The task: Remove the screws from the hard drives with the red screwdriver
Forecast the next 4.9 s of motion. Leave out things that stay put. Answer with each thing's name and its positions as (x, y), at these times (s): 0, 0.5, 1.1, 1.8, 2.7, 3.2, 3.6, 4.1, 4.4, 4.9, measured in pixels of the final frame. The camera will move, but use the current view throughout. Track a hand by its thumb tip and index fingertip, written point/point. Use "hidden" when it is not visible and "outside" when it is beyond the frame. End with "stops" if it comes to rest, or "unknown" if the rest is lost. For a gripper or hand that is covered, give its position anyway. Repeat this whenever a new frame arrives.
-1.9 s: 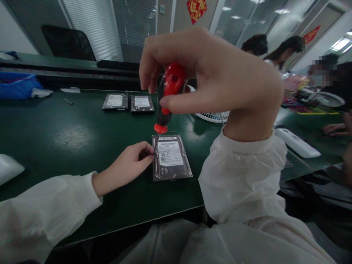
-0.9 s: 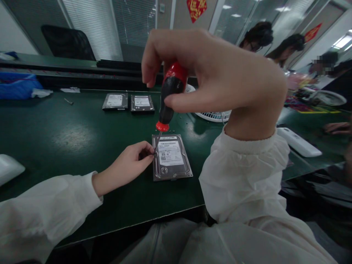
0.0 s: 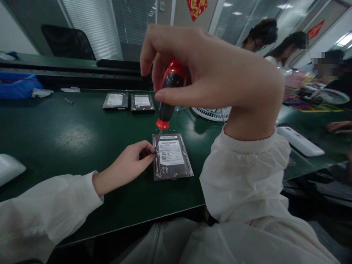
right hand: (160, 97)/(144, 76) (160, 105)/(144, 75) (160, 98)/(145, 77) (162, 98)/(145, 76) (156, 91)/(146, 88) (161, 94)/(149, 93) (161, 95)/(146, 86) (151, 93)/(146, 80) (160, 94)/(146, 81) (155, 91)/(148, 83)

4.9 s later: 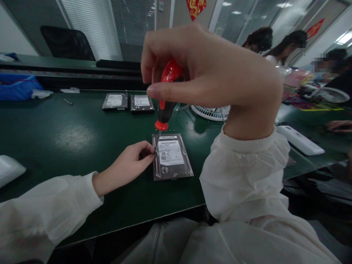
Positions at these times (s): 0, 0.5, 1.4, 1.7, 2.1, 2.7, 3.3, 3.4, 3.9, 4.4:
right hand: (154, 91)/(147, 84) (159, 94)/(144, 83) (161, 103)/(145, 79) (157, 96)/(145, 75) (154, 96)/(146, 73) (152, 94)/(145, 76) (160, 97)/(143, 75) (150, 97)/(142, 76) (154, 95)/(144, 84) (158, 98)/(143, 85)

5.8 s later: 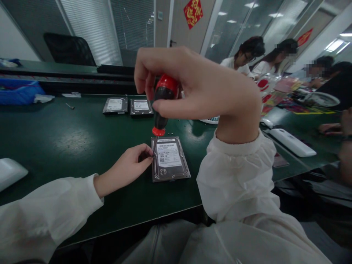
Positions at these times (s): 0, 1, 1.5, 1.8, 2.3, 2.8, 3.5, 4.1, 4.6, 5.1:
right hand: (154, 105)/(141, 95) (152, 106)/(145, 92) (152, 100)/(147, 87) (160, 106)/(148, 91) (155, 107)/(145, 88) (159, 109)/(146, 88) (160, 105)/(146, 80) (151, 104)/(145, 82) (156, 103)/(147, 82) (159, 108)/(144, 87)

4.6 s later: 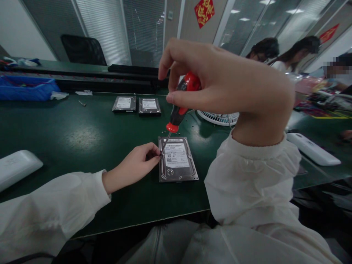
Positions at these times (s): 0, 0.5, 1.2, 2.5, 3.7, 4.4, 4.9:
red and black screwdriver: (178, 114) (175, 116) (176, 116) (175, 114) (171, 111) (172, 114) (171, 116)
right hand: (169, 101)/(160, 80) (172, 106)/(157, 85) (173, 107)/(159, 84) (171, 101)/(161, 84) (168, 99)/(160, 92) (173, 101)/(160, 83) (164, 101)/(157, 82)

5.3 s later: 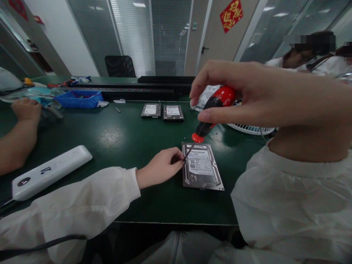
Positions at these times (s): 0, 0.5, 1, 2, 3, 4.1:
red and black screwdriver: (205, 127) (205, 124) (204, 125) (204, 122) (204, 125) (272, 111)
right hand: (203, 114)/(193, 100) (201, 110)/(194, 101) (207, 111)/(193, 103) (203, 114)/(194, 101) (192, 107)/(197, 103) (296, 85)/(288, 85)

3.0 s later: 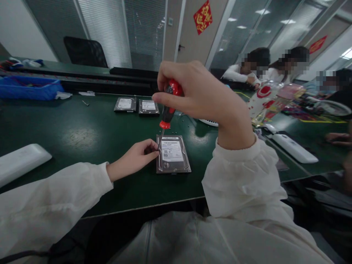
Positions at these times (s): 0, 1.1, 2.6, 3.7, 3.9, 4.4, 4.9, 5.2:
red and black screwdriver: (168, 114) (223, 104) hidden (181, 106) stops
left hand: (161, 152)/(158, 152) (160, 150)/(157, 153) (157, 136)/(156, 133) (158, 137)/(159, 135) stops
right hand: (155, 96)/(161, 94) (235, 84)/(232, 84) unknown

